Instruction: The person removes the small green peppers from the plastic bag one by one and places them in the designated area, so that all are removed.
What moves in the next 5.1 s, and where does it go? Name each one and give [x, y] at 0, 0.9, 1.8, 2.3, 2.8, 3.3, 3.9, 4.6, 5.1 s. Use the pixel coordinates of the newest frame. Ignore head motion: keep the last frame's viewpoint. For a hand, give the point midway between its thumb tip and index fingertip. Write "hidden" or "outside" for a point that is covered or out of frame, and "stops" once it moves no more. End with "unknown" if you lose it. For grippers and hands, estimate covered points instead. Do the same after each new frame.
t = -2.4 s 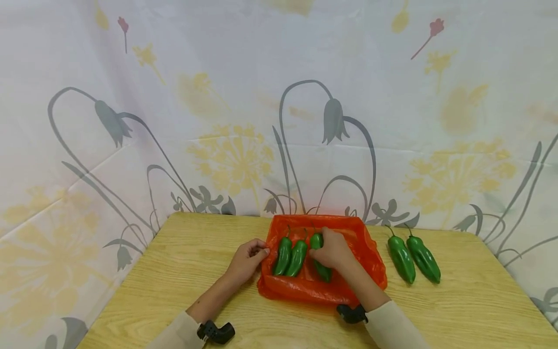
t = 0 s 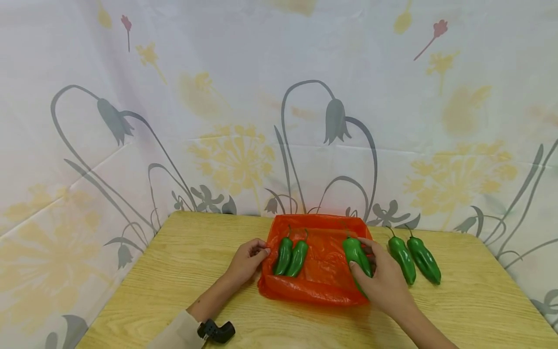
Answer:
green pepper: [358, 264] [394, 251] [422, 247] [437, 247] [441, 251] [443, 253] [441, 256] stops
right hand: [354, 249] [392, 240] [423, 237] [437, 236] [444, 241] [448, 246] [448, 251] [439, 242] [414, 240]

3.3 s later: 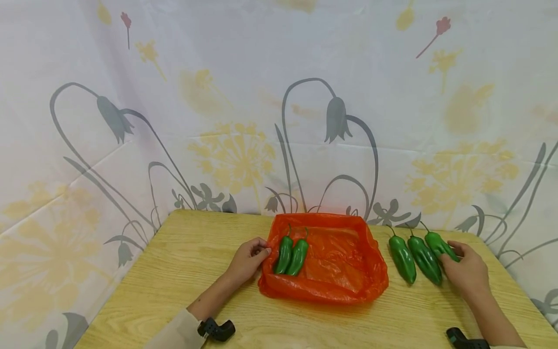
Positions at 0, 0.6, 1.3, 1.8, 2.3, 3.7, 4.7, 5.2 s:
right hand: [449, 245] [448, 250] [440, 241] [414, 239] [387, 242] [349, 241] [319, 241] [311, 242]

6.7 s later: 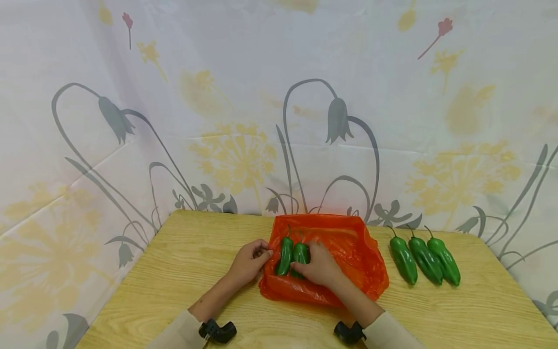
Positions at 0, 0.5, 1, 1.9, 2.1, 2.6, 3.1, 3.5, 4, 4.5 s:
green pepper: [299, 260] [301, 261] [304, 259] [309, 249] [311, 250] [312, 256] [316, 262] [322, 266] [333, 269] [342, 273]
right hand: [300, 256] [302, 254] [304, 250] [311, 233] [312, 233] [313, 238] [316, 243] [322, 246] [333, 249] [341, 253]

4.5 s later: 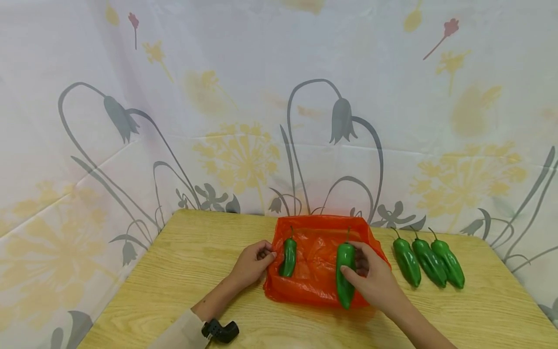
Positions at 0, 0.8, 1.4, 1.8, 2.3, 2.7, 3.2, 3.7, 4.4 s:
green pepper: [345, 274] [360, 275] [375, 266] [389, 259] [404, 253] [416, 251] [428, 247] [442, 247] [457, 247]
right hand: [345, 254] [359, 254] [374, 244] [389, 239] [405, 233] [415, 231] [434, 228] [447, 227] [460, 231]

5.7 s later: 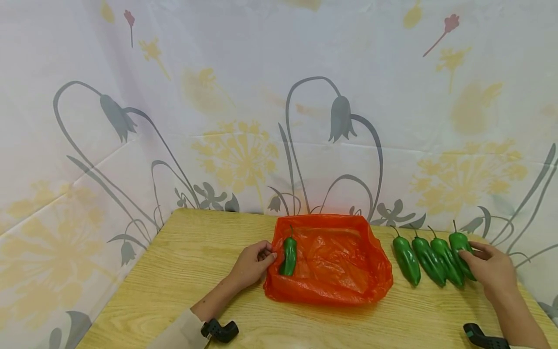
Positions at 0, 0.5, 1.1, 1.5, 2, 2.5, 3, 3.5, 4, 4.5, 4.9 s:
right hand: [467, 244] [471, 247] [472, 249] [474, 253] [472, 255] [472, 255] [476, 246] [456, 235] [427, 232] [409, 234] [394, 237]

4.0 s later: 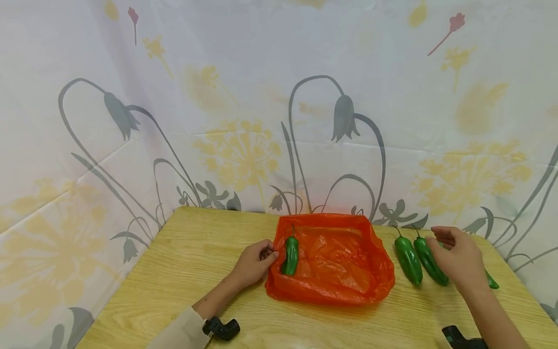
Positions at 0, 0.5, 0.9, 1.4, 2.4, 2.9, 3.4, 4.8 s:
right hand: [429, 233] [411, 235] [396, 237] [374, 241] [337, 248] [319, 251] [306, 254] [293, 250]

